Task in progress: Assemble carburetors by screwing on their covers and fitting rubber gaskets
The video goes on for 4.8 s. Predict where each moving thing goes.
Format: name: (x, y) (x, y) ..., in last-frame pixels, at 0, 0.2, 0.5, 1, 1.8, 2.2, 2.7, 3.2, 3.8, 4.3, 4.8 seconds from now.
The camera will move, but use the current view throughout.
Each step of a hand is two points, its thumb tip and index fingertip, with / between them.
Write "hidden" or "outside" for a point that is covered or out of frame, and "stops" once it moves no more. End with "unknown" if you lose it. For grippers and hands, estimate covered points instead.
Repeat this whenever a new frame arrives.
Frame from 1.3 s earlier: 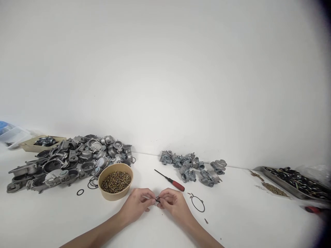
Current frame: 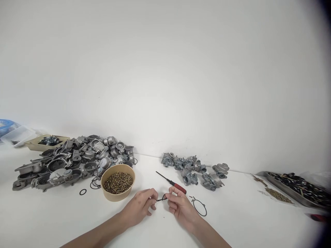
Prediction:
black rubber gasket: (161, 199) (161, 199) (161, 200) (160, 203) (160, 200) (160, 205) stops
left hand: (155, 199)/(157, 204) (157, 201)/(157, 203) (159, 204)/(157, 202) (160, 210)/(160, 202) (157, 200)/(155, 202) (161, 211)/(158, 209) (158, 207)/(157, 202) (157, 207)/(157, 202) (157, 208)/(158, 204) (160, 209)/(159, 204) (156, 205)/(159, 205)
right hand: (166, 193)/(171, 193) (166, 193)/(171, 194) (166, 195)/(169, 195) (164, 199)/(166, 198) (163, 202)/(165, 198) (163, 207)/(164, 201) (163, 204)/(161, 203) (162, 204)/(160, 204) (163, 207)/(158, 209) (161, 205)/(160, 205) (161, 206)/(159, 208)

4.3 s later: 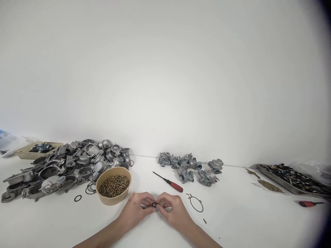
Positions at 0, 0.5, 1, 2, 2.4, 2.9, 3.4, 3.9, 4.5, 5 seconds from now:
left hand: (156, 209)/(155, 204) (152, 205)/(156, 205) (149, 208)/(156, 209) (152, 201)/(151, 200) (153, 203)/(156, 204) (155, 203)/(155, 205) (153, 204)/(156, 206) (156, 205)/(156, 204) (153, 205)/(155, 202) (153, 200)/(153, 199)
right hand: (158, 204)/(156, 205) (158, 206)/(155, 208) (156, 208)/(156, 207) (155, 201)/(154, 204) (155, 201)/(155, 205) (153, 204)/(154, 207) (154, 202)/(153, 207) (154, 202)/(155, 206) (154, 202)/(154, 207) (157, 196)/(159, 201)

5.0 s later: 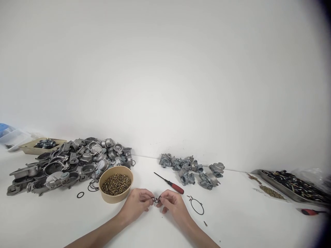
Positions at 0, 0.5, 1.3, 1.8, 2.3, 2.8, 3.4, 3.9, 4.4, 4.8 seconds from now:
black rubber gasket: (156, 200) (157, 197) (157, 195) (157, 195) (158, 194) (157, 193) (158, 192) (157, 195) stops
left hand: (154, 201)/(155, 199) (151, 199)/(153, 198) (151, 196)/(152, 196) (150, 198)/(151, 197) (150, 194)/(150, 193) (151, 193)/(149, 193) (153, 190)/(152, 191) (153, 190)/(153, 193) (153, 189)/(153, 196) (151, 187)/(151, 195)
right hand: (159, 196)/(160, 201) (161, 194)/(164, 200) (163, 192)/(166, 198) (164, 192)/(166, 197) (164, 190)/(167, 197) (164, 191)/(166, 197) (164, 189)/(165, 194) (160, 193)/(163, 198) (160, 195)/(164, 192) (161, 194)/(165, 191)

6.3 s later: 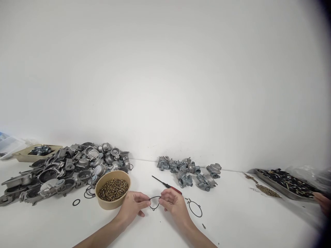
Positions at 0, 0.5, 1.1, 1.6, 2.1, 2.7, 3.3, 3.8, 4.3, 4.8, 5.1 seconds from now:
black rubber gasket: (155, 203) (154, 205) (154, 210) (154, 211) (154, 211) (153, 212) (154, 211) stops
left hand: (153, 201)/(151, 201) (153, 201)/(150, 199) (154, 206)/(152, 202) stops
right hand: (158, 199)/(162, 196) (157, 200)/(161, 196) (155, 205)/(158, 200) (155, 205)/(159, 201) (155, 206)/(158, 201) (155, 207)/(158, 202) (155, 208)/(158, 201) (155, 207)/(158, 201) (155, 207)/(158, 202) (155, 207)/(155, 202) (155, 206)/(155, 204)

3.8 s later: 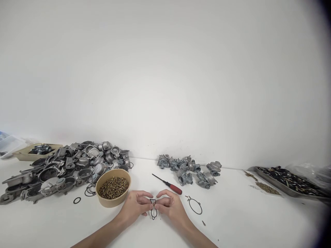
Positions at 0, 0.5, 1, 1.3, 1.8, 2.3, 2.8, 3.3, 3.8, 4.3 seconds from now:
right hand: (155, 205)/(158, 199) (155, 204)/(158, 199) (155, 204)/(155, 200) (155, 204)/(155, 202) (155, 204)/(154, 202) stops

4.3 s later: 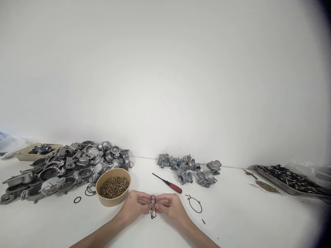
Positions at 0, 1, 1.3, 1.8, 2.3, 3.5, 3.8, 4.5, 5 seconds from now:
left hand: (157, 206)/(155, 201) (155, 202)/(155, 199) (154, 201)/(155, 197) (154, 203)/(154, 199) (152, 204)/(153, 199) (154, 205)/(154, 200) (154, 206)/(154, 201) (154, 209)/(155, 205) (152, 208)/(153, 209)
right hand: (154, 204)/(153, 202) (155, 202)/(153, 201) (156, 198)/(156, 198) (156, 199)/(156, 200) (156, 200)/(156, 198) (156, 201)/(156, 198) (156, 201)/(156, 198) (155, 206)/(155, 201) (156, 212)/(154, 202)

